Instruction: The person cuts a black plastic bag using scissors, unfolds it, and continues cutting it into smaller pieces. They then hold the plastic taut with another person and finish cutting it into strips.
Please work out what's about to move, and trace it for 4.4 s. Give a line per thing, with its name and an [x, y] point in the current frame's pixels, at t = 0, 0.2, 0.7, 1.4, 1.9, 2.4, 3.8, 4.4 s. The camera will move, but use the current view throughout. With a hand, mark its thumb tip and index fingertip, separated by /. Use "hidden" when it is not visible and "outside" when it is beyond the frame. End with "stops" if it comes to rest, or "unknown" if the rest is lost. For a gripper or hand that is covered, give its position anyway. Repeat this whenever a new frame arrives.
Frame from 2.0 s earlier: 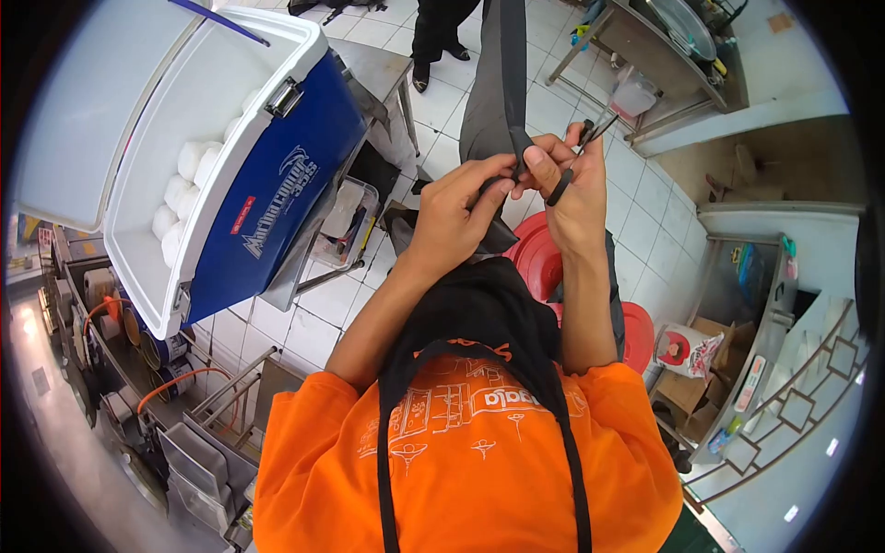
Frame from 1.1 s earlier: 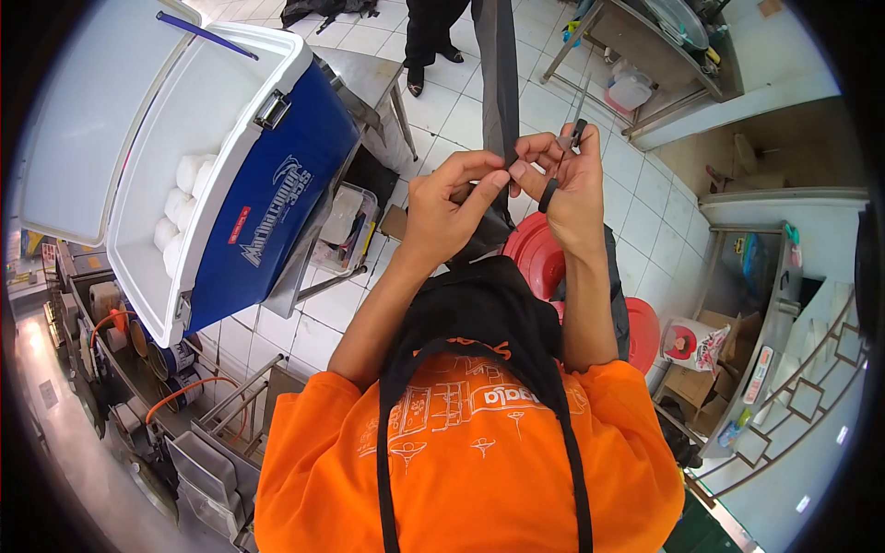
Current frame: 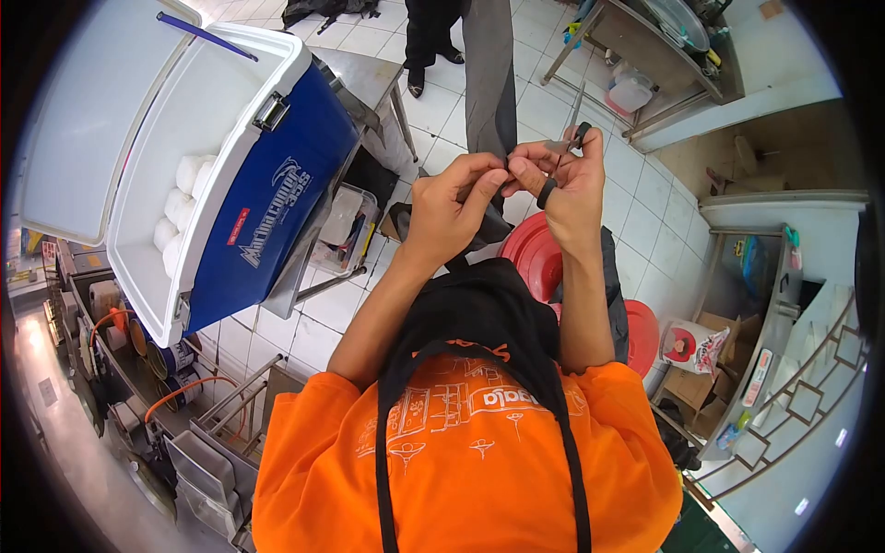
black-handled scissors: [567, 145] [563, 147] [563, 216] [543, 241] [544, 241] [546, 232] outside outside
large black plastic bag: [488, 83] [490, 82] [479, 86] [474, 92] [474, 89] [475, 88] outside outside
crumpled black plastic offcut: [449, 228] [448, 227] [423, 219] [412, 223] [410, 220] [410, 221] [439, 81] [439, 57]
left hand: [499, 169]/[497, 161] [505, 170]/[501, 161] [500, 169]/[494, 161] [509, 171]/[503, 165] [508, 172]/[502, 167] [509, 169]/[503, 161] [454, 97]/[454, 119] [453, 81]/[453, 86]
right hand: [516, 157]/[560, 137] [515, 156]/[562, 137] [533, 254]/[543, 253] [530, 280]/[544, 286] [529, 280]/[545, 287] [531, 267]/[545, 278] outside outside

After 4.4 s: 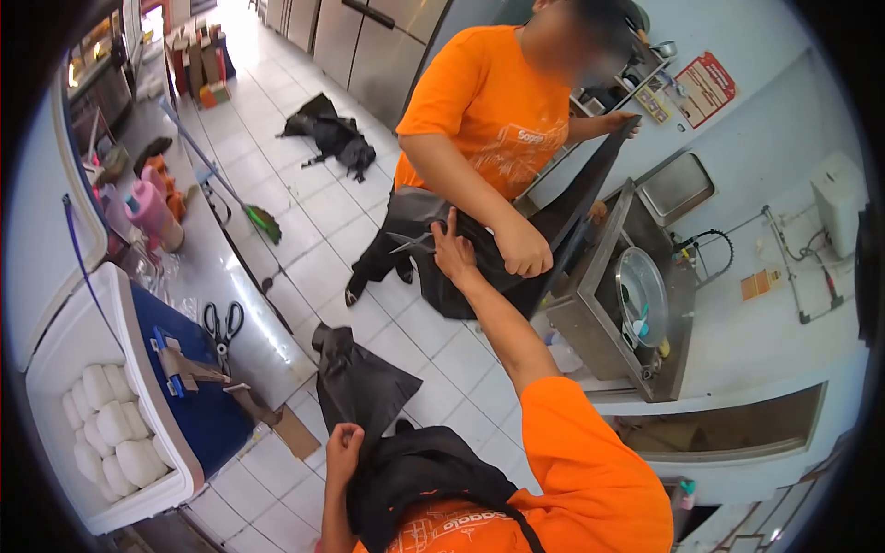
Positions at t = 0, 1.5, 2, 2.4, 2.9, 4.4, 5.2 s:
black-handled scissors: [422, 242] [505, 533] [479, 544] outside outside outside outside
large black plastic bag: [505, 263] [436, 504] [433, 498] [453, 499] [461, 501] [467, 498] [481, 501]
crumpled black plastic offcut: [359, 384] [354, 551] [361, 541] [369, 537] [381, 527] [396, 524] [423, 533]
left hand: [360, 428]/[359, 428] outside outside/[444, 537] [454, 545]/[460, 533] [459, 538]/[452, 535] [452, 540]/[487, 530] [481, 552]/[476, 549]
right hand: [439, 241]/[435, 226] [466, 532]/[503, 520] [453, 550]/[481, 541] outside/[496, 550] outside outside outside

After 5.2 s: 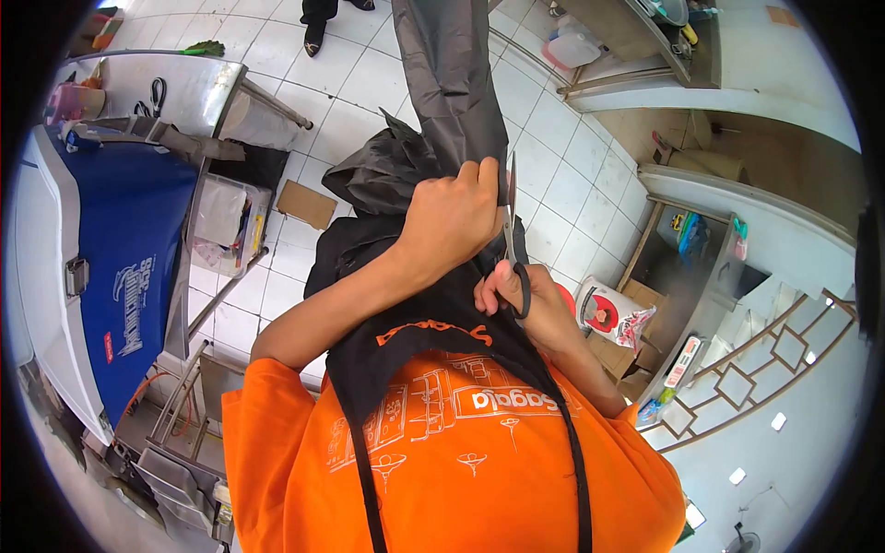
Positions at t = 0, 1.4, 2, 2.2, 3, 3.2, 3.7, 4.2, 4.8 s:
black-handled scissors: [509, 221] [445, 169] outside outside hidden hidden hidden hidden outside
large black plastic bag: [454, 83] [388, 3] [356, 35] [352, 15] outside outside outside outside outside
crumpled black plastic offcut: [380, 169] [345, 211] [284, 239] [273, 244] [272, 246] [273, 249] [277, 250] [285, 250] [290, 221]
left hand: [492, 196]/[478, 184] [409, 265]/[400, 257] [329, 293]/[319, 282] [316, 308]/[307, 298] [303, 323]/[291, 313] [303, 321]/[292, 317] [303, 313]/[288, 306] [298, 320]/[284, 308] [317, 262]/[308, 250]
right hand: [498, 259]/[491, 309] [427, 170]/[436, 219] outside outside unknown

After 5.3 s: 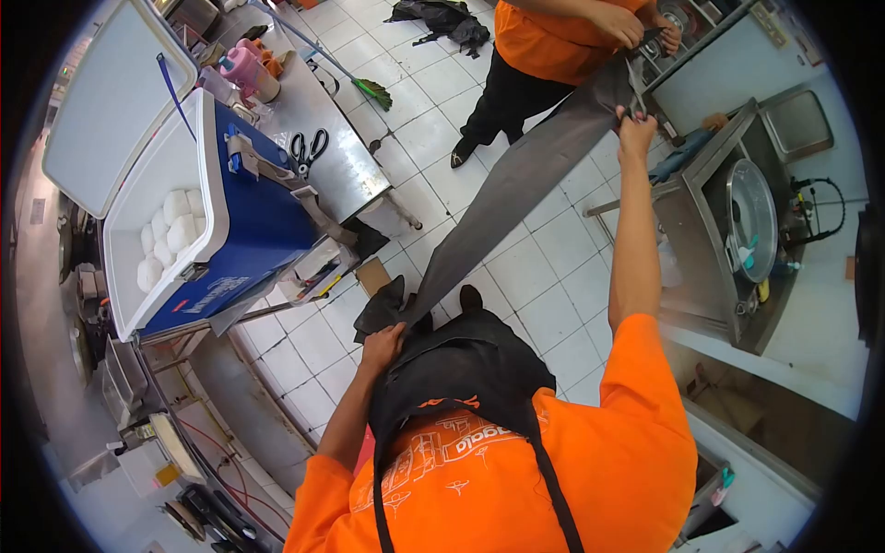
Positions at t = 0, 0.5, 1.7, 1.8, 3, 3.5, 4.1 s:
black-handled scissors: [635, 100] [584, 242] [529, 311] [534, 298] [655, 122] [697, 51] [627, 98]
large black plastic bag: [519, 187] [521, 163] [545, 190] [549, 186] [562, 73] [555, 70] [534, 51]
crumpled black plastic offcut: [383, 311] [393, 302] [419, 292] [422, 289] [436, 271] [473, 257] [578, 203]
left hand: [403, 333]/[403, 323] [488, 323]/[482, 319] [499, 354]/[481, 346] [488, 361]/[473, 352] [443, 282]/[439, 288] [515, 253]/[510, 254] [612, 82]/[626, 105]
right hand: [616, 103]/[636, 107] [566, 233]/[580, 243] [508, 314]/[532, 306] [516, 294]/[542, 291] [636, 122]/[654, 139] [684, 47]/[709, 76] [634, 105]/[652, 111]

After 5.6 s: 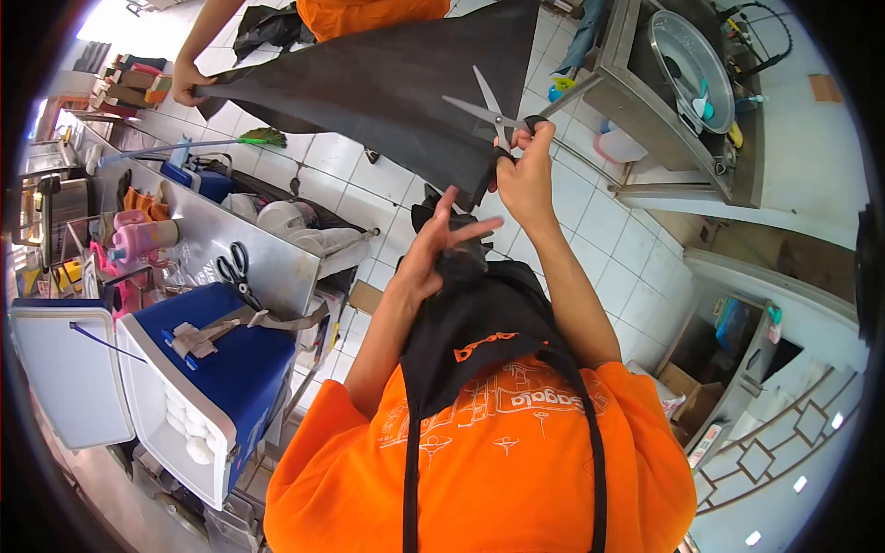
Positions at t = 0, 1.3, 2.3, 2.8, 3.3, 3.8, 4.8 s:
black-handled scissors: [498, 120] [547, 264] [541, 245] [538, 228] [536, 223] [549, 210] [542, 165]
large black plastic bag: [401, 90] [472, 115] [465, 104] [460, 102] [456, 108] [453, 99] [452, 82]
crumpled black plastic offcut: [456, 242] [479, 222] [482, 217] [468, 209] [461, 210] [462, 210] [462, 194]
left hand: [450, 202]/[477, 197] [525, 191]/[536, 209] [523, 177]/[534, 196] [534, 184]/[525, 203] [529, 187]/[523, 203] [538, 194]/[535, 209] [520, 193]/[523, 203]
right hand: [498, 149]/[520, 126] [570, 274]/[533, 318] [555, 249]/[528, 290] [528, 236]/[526, 273] [524, 233]/[525, 271] [540, 213]/[537, 256] [541, 151]/[519, 185]

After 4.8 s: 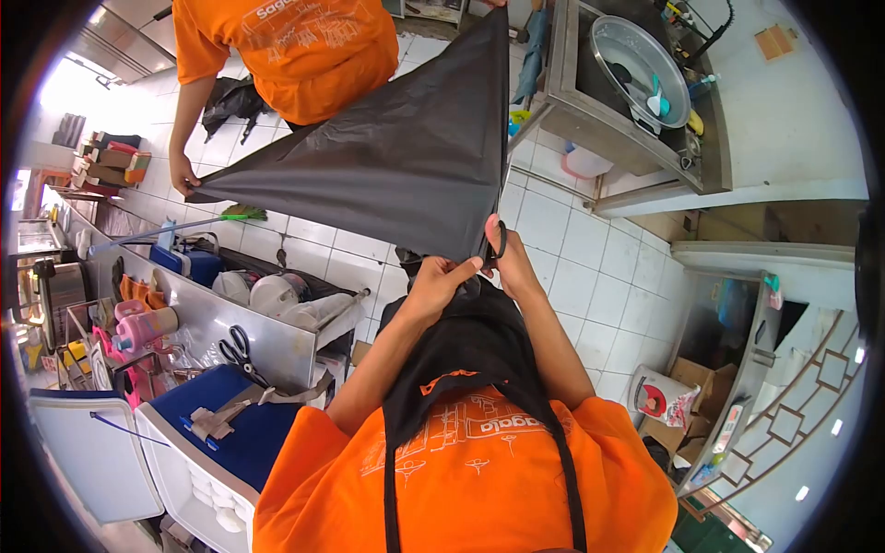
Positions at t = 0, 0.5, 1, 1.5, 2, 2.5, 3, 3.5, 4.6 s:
black-handled scissors: [499, 221] [516, 126] [545, 54] [531, 184] [492, 183] [514, 159] [577, 96] [534, 239] [398, 459]
large black plastic bag: [401, 159] [408, 142] [415, 147] [429, 166] [435, 185] [425, 191] [410, 195] [362, 192] [265, 498]
crumpled black plastic offcut: [429, 265] [456, 299] [424, 340] [435, 335] [443, 332] [424, 359] [403, 367] [426, 296] [406, 494]
left hand: [481, 255]/[486, 262] [466, 276]/[468, 278] [442, 311]/[443, 309] [440, 307]/[443, 303] [435, 313]/[440, 312] [420, 345]/[423, 347] [398, 349]/[402, 355] [409, 274]/[427, 283] [368, 518]/[372, 511]
right hand: [495, 210]/[482, 243] [512, 110]/[494, 146] [546, 37]/[532, 69] [543, 174]/[535, 225] [495, 168]/[477, 207] [520, 141]/[483, 155] [581, 87]/[562, 108] [525, 233]/[532, 255] [412, 471]/[392, 454]

